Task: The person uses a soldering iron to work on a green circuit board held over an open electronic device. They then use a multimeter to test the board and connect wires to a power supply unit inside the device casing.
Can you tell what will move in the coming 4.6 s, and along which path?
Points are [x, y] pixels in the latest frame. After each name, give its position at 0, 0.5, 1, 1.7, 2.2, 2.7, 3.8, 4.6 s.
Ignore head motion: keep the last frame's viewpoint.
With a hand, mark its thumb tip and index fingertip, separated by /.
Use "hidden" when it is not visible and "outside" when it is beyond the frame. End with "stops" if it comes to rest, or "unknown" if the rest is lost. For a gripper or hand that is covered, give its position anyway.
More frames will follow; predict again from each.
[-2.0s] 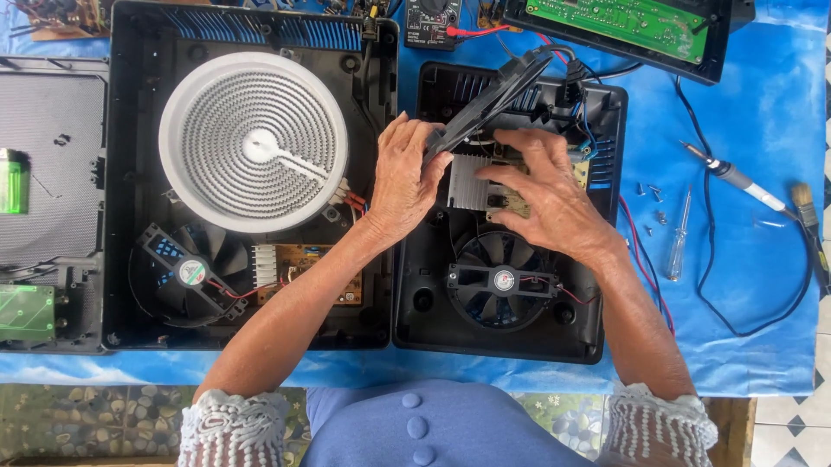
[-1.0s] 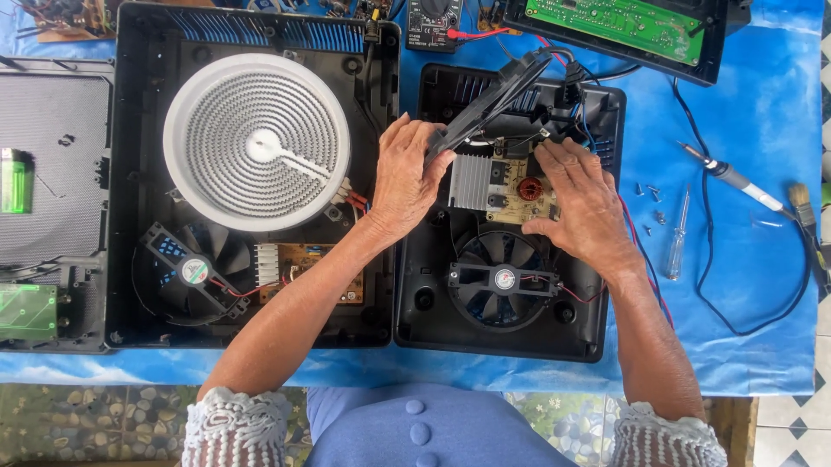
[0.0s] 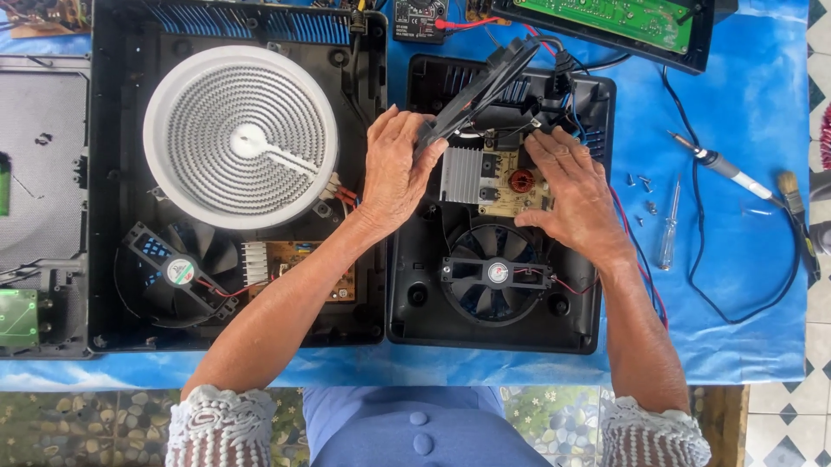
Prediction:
right hand: [513, 230]/[528, 142] [520, 236]/[531, 143] [523, 227]/[529, 139] [522, 227]/[532, 137] [519, 227]/[529, 138] [522, 231]/[530, 140] [619, 190]/[631, 129] [661, 212]/[665, 208]

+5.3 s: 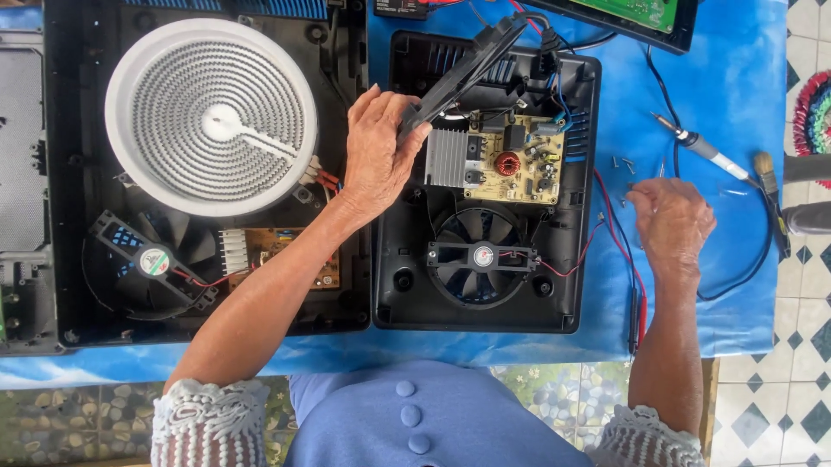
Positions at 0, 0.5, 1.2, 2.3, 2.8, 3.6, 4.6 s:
small metal screw: hidden hidden hidden [635, 194] [454, 176] hidden hidden
right hand: [631, 190]/[638, 191] [675, 180]/[673, 185] [624, 186]/[626, 185] [645, 204]/[639, 193] [458, 170]/[455, 173] [435, 175]/[438, 178] [435, 178]/[438, 174]

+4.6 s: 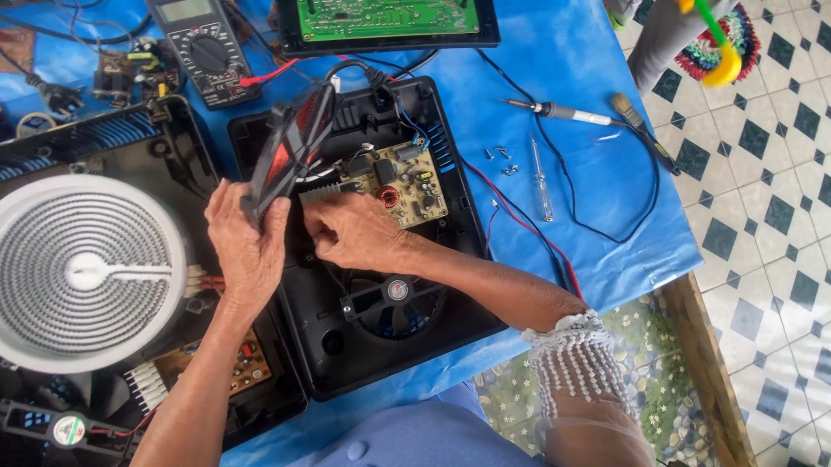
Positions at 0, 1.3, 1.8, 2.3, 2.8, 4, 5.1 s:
black induction coil with copper windings: [291, 150] [286, 154] [274, 148] [272, 149] [274, 149] [273, 150] [277, 141]
left hand: [286, 198]/[265, 196] [271, 201]/[265, 194] [260, 204]/[264, 191] [256, 207]/[259, 191] [257, 204]/[261, 192] [255, 206]/[263, 195] [270, 194]/[239, 166]
right hand: [318, 238]/[319, 234] [312, 234]/[303, 242] [312, 224]/[284, 243] [297, 232]/[274, 248] [328, 217]/[317, 233] [316, 234]/[306, 243] [479, 130]/[477, 127]

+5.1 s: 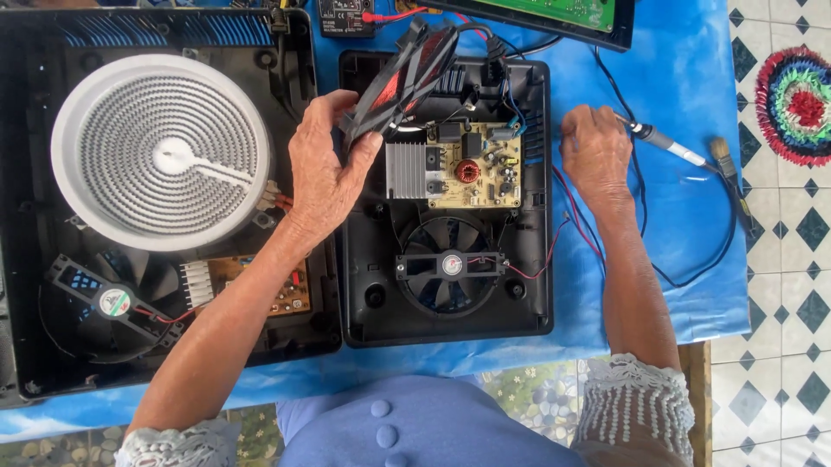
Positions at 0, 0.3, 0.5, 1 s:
right hand: [570, 135]/[572, 130] [601, 137]/[602, 132] [581, 144]/[583, 139] [574, 138]/[571, 139]

